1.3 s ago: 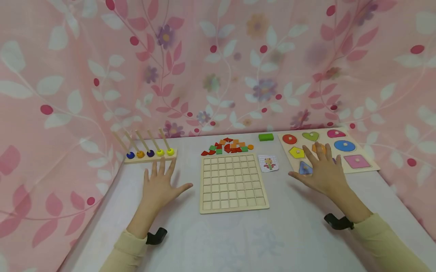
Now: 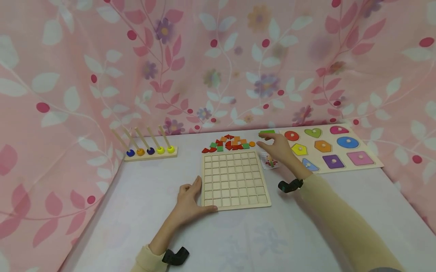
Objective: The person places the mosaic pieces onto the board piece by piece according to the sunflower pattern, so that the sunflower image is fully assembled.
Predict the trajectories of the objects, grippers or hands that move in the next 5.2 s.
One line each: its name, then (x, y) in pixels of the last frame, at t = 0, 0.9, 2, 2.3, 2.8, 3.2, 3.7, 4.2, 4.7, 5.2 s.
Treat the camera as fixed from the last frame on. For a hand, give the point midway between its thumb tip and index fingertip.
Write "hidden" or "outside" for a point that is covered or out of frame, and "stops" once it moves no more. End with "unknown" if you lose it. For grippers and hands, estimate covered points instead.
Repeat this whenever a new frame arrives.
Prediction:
orange square mosaic piece: (243, 141) (243, 141) (242, 140) (243, 139) (241, 140) (231, 149) (230, 160) stops
right hand: (257, 139) (245, 138) (242, 140) (242, 139) (241, 140) (230, 150) (229, 161) stops

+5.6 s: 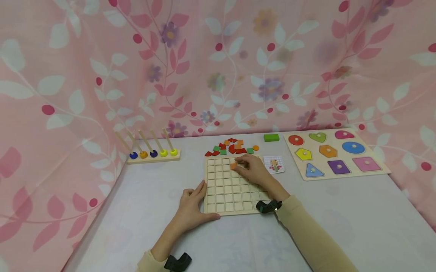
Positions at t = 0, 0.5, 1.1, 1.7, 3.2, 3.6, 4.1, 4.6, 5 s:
red triangle mosaic piece: (234, 140) (234, 140) (234, 140) (234, 140) (231, 140) (224, 150) (224, 160) (226, 164) (227, 164)
right hand: (233, 165) (238, 153) (235, 141) (232, 140) (229, 143) (222, 153) (220, 163) (223, 166) (223, 166)

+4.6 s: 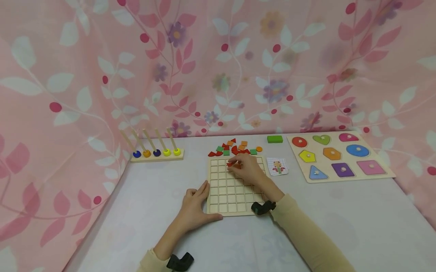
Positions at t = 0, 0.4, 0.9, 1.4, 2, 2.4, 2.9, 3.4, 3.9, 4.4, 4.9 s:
right hand: (226, 166) (226, 166) (228, 168) (229, 168) (227, 167) (227, 168) (228, 166) (230, 162) (234, 143) (237, 138) (234, 140)

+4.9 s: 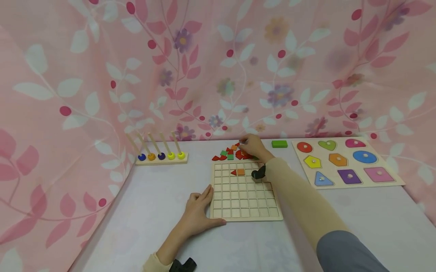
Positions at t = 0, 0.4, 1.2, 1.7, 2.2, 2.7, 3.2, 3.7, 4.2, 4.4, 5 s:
red triangle mosaic piece: (238, 144) (238, 144) (238, 143) (241, 154) (248, 166) (248, 171) stops
right hand: (238, 144) (237, 143) (237, 144) (238, 156) (247, 167) (247, 171) (247, 173) (247, 170) (247, 170) (247, 169) (255, 157)

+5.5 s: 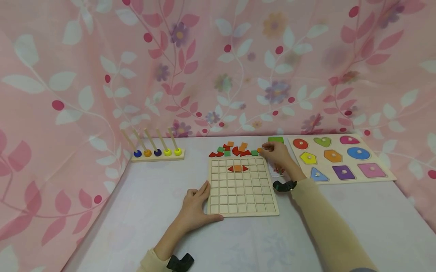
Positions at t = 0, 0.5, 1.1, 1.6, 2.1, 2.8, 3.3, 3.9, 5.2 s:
orange round mosaic piece: (260, 150) (260, 151) (262, 149) (258, 150) (242, 167) (239, 174) stops
right hand: (260, 149) (260, 150) (261, 149) (258, 151) (241, 168) (237, 175) (236, 175) (236, 176) (246, 146)

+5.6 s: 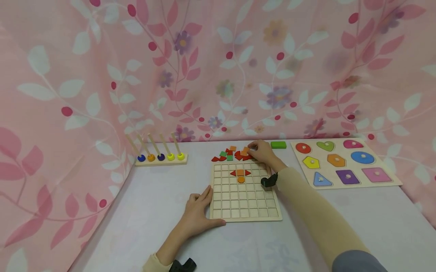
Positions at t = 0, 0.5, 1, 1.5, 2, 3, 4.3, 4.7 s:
orange square mosaic piece: (247, 149) (247, 149) (246, 150) (240, 157) (234, 174) (234, 180) stops
right hand: (247, 150) (246, 150) (246, 150) (240, 159) (233, 176) (233, 181) (231, 180) (231, 177)

